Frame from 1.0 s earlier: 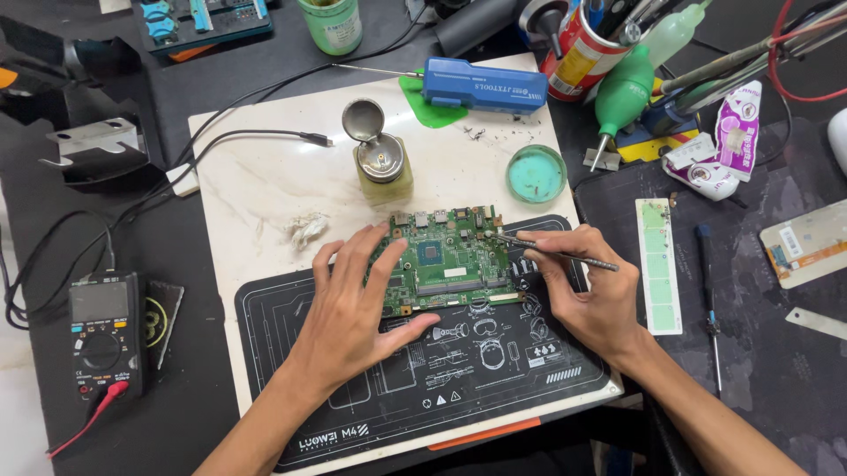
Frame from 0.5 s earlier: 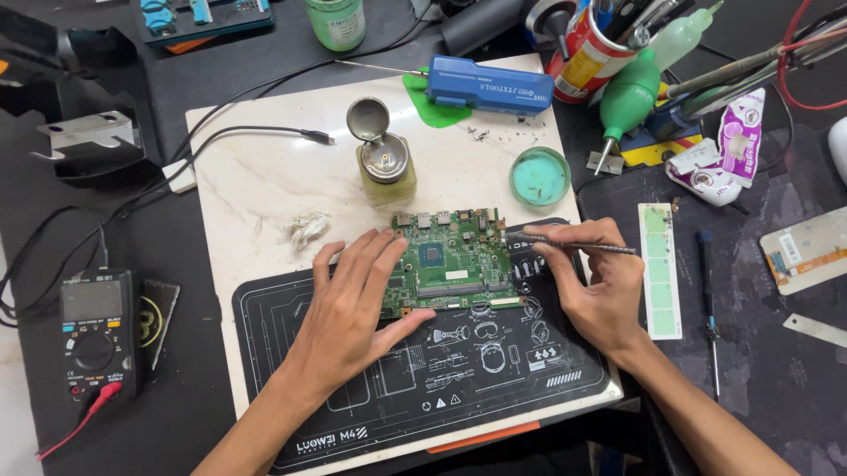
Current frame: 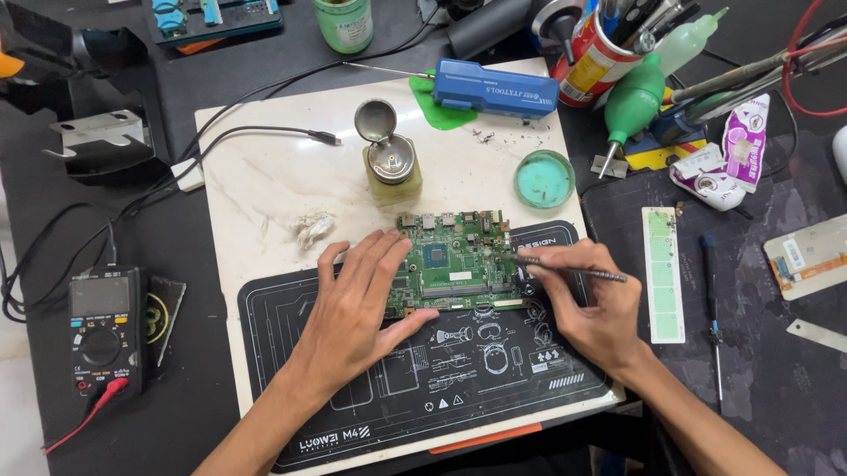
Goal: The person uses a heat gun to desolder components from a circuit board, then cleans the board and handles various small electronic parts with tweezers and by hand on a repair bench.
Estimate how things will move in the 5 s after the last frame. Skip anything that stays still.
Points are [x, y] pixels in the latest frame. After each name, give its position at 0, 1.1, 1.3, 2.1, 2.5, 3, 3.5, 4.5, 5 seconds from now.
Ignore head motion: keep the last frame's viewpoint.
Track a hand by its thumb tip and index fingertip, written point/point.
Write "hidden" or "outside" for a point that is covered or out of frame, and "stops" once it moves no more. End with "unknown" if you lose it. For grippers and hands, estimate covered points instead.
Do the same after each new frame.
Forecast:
metal tweezers: [566, 268] [573, 266] [569, 260] [559, 269] [567, 245] [569, 235] [570, 229] [534, 290] [521, 300]
left hand: [435, 319]/[404, 242] [432, 322]/[406, 258] [432, 321]/[406, 257] [428, 321]/[402, 257] [429, 319]/[402, 257] [431, 323]/[406, 257] [430, 323]/[405, 255] [451, 331]/[441, 268] [467, 327]/[459, 263]
right hand: [538, 269]/[548, 252] [543, 272]/[552, 259] [541, 271]/[550, 257] [536, 270]/[544, 255] [540, 257]/[549, 244] [545, 249]/[557, 235] [548, 238]/[562, 226] [522, 294]/[516, 277] [521, 306]/[510, 289]

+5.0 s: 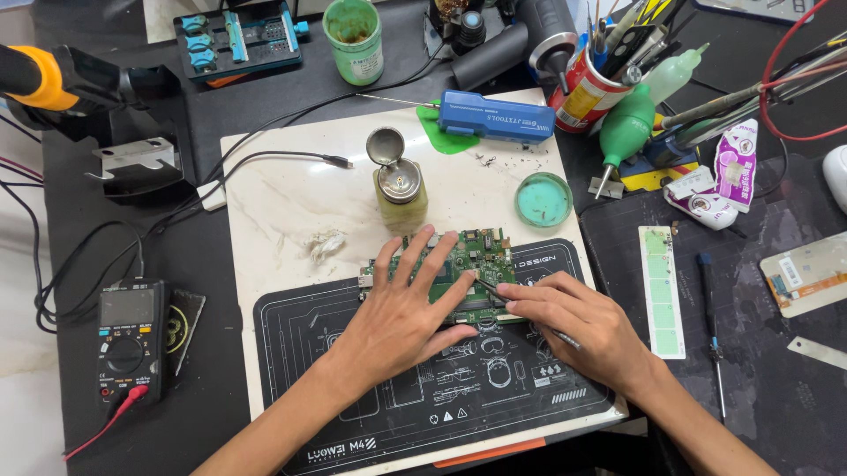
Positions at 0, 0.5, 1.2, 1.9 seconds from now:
metal tweezers: [527, 312] [559, 273] [552, 262] [568, 253]
left hand: [475, 338]/[466, 277] [474, 337]/[466, 274] [469, 317]/[459, 269] [460, 329]/[444, 254]
right hand: [527, 318]/[516, 302] [539, 283]/[539, 262] [534, 272]/[529, 260] [550, 265]/[552, 249]

